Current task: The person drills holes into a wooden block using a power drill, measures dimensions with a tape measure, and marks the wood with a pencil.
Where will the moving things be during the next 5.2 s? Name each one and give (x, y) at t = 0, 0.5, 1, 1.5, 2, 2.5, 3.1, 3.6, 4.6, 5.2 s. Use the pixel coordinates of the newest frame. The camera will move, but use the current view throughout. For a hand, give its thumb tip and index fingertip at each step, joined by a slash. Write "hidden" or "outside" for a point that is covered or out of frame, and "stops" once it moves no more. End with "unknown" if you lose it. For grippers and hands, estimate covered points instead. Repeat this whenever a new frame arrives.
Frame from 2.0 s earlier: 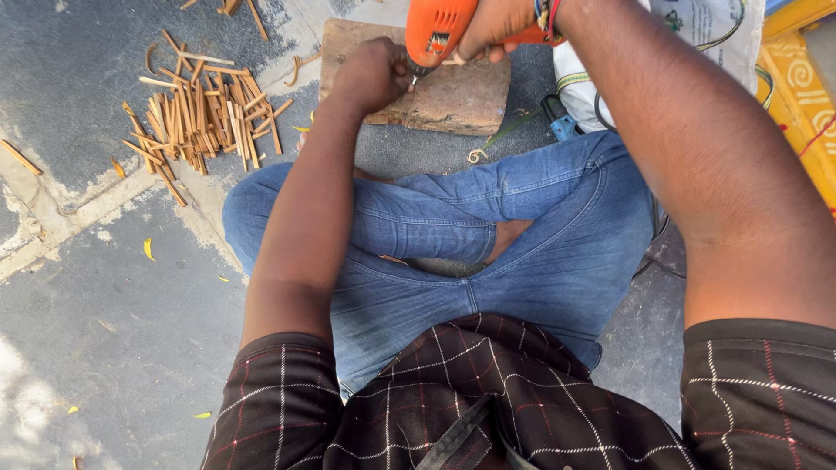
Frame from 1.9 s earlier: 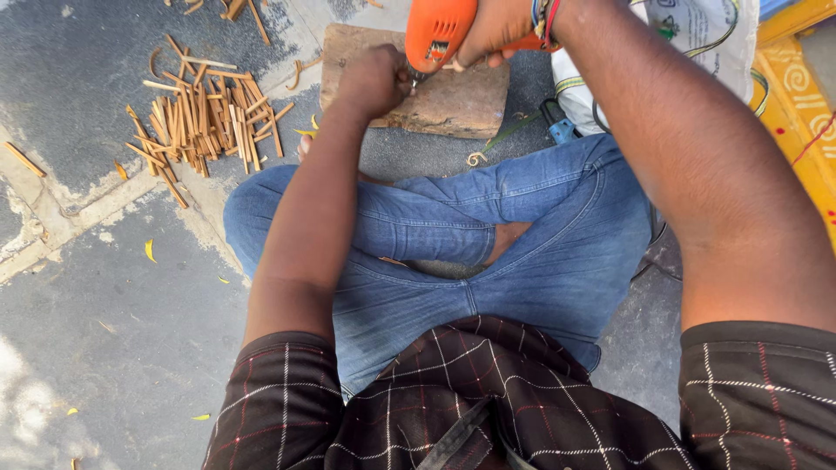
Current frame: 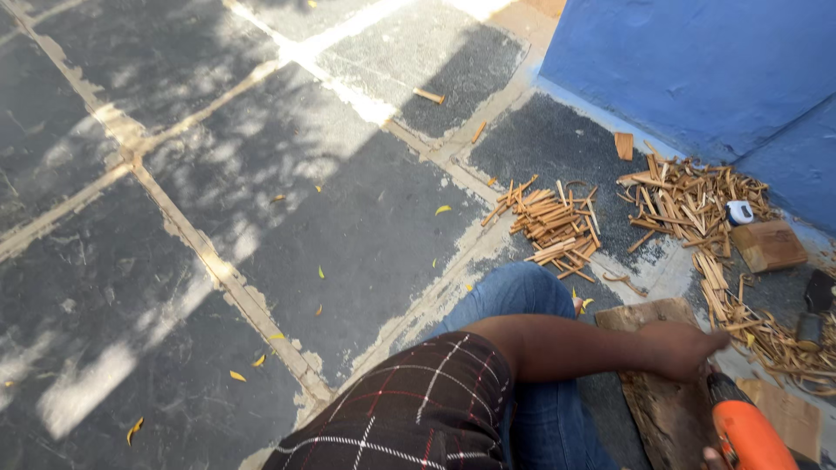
orange power drill: (747, 433) (685, 410) (671, 408) (663, 410) (454, 370) (399, 362) (328, 332) (362, 357) (383, 364) (327, 335)
left hand: (696, 369)/(714, 349) (720, 349)/(719, 363) (719, 343)/(718, 360) (718, 331)/(721, 343) (432, 231)/(440, 251) (348, 241)/(358, 255) (252, 210)/(269, 225) (281, 240)/(310, 257) (313, 242)/(342, 266) (231, 214)/(266, 235)

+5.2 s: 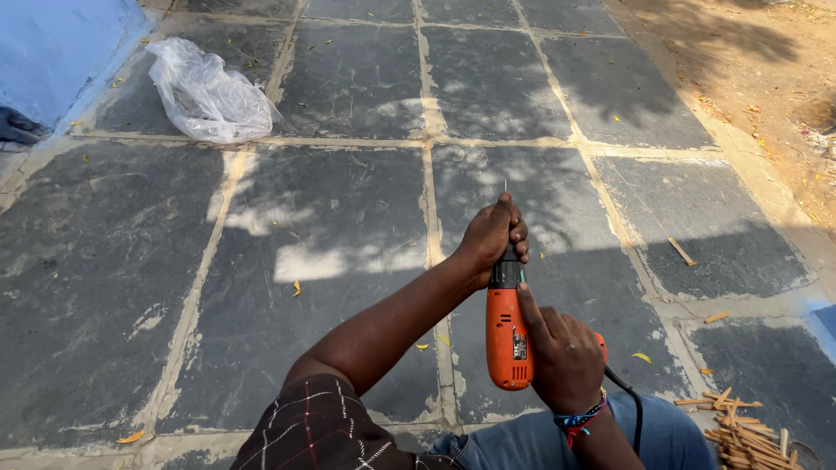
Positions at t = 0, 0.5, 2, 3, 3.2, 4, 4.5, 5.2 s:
orange power drill: (509, 329) (507, 362) outside outside outside outside outside outside
left hand: (503, 201)/(513, 229) (525, 233)/(527, 257) outside outside outside outside outside outside
right hand: (534, 335)/(528, 291) (529, 365)/(529, 321) outside outside outside outside outside outside

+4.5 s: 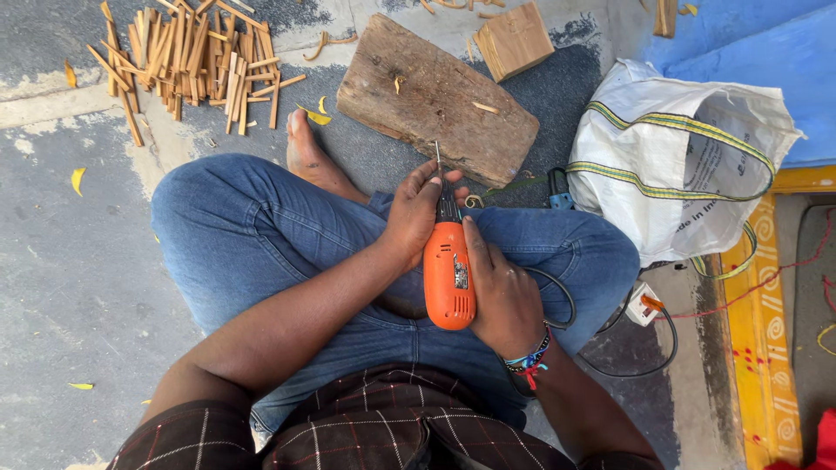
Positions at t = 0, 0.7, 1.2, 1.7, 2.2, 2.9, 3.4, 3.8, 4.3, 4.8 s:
orange power drill: (448, 268) (445, 259) (441, 261) (433, 265) (435, 267) (448, 294) (450, 270) (452, 253) stops
left hand: (436, 178)/(439, 159) (435, 150)/(445, 163) (434, 148)/(440, 162) (433, 149)/(438, 165) (432, 150)/(438, 165) (457, 202)/(465, 211) (460, 170)/(470, 173) (454, 141)/(461, 155) (451, 139)/(455, 156) (446, 139)/(454, 154)
right hand: (457, 290)/(473, 214) (445, 286)/(470, 202) (453, 278)/(464, 201) (463, 269)/(459, 208) (463, 277)/(459, 213) (432, 329)/(427, 248) (457, 301)/(458, 225) (469, 281)/(473, 195) stops

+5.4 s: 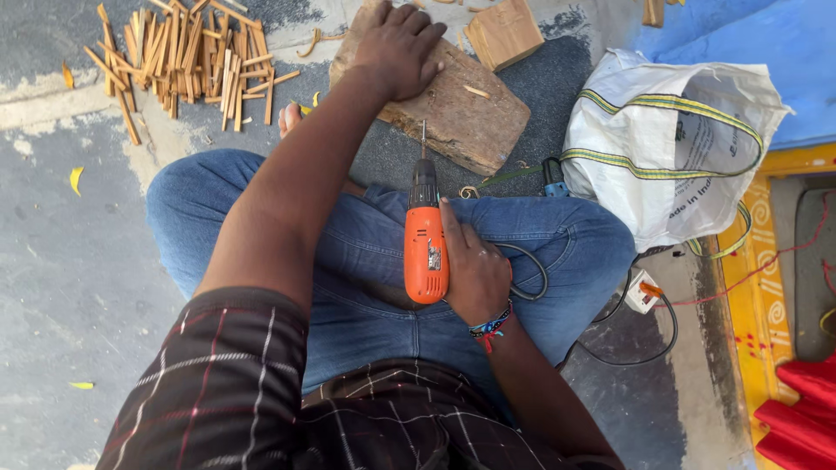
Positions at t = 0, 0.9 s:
orange power drill: (426, 247) (415, 270)
large weathered wooden block: (431, 89) (392, 102)
left hand: (447, 57)/(444, 16) (417, 81)/(394, 57)
right hand: (441, 255)/(447, 198) (433, 268)/(424, 220)

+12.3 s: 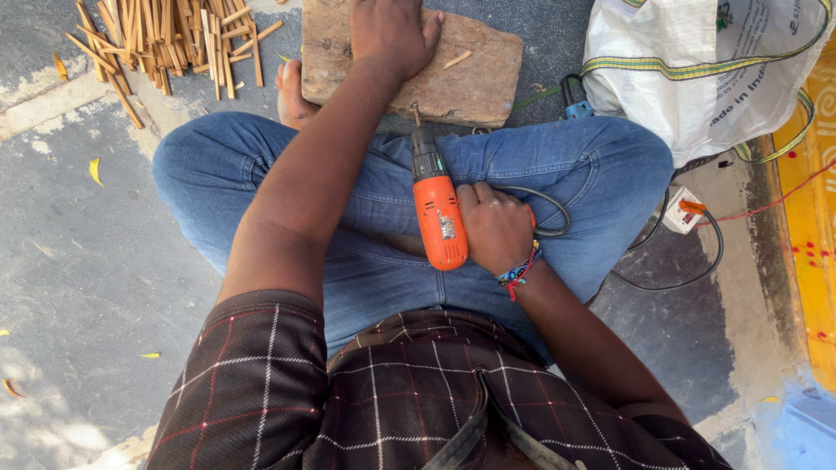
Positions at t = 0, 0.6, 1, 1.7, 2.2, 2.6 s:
large weathered wooden block: (411, 60) (410, 62) (409, 63) (420, 81) (400, 68) (401, 70)
right hand: (462, 209)/(469, 202) (461, 210)/(469, 205) (459, 211)/(457, 182) (459, 222)/(442, 166) (449, 226)/(446, 165) (447, 229)/(446, 167)

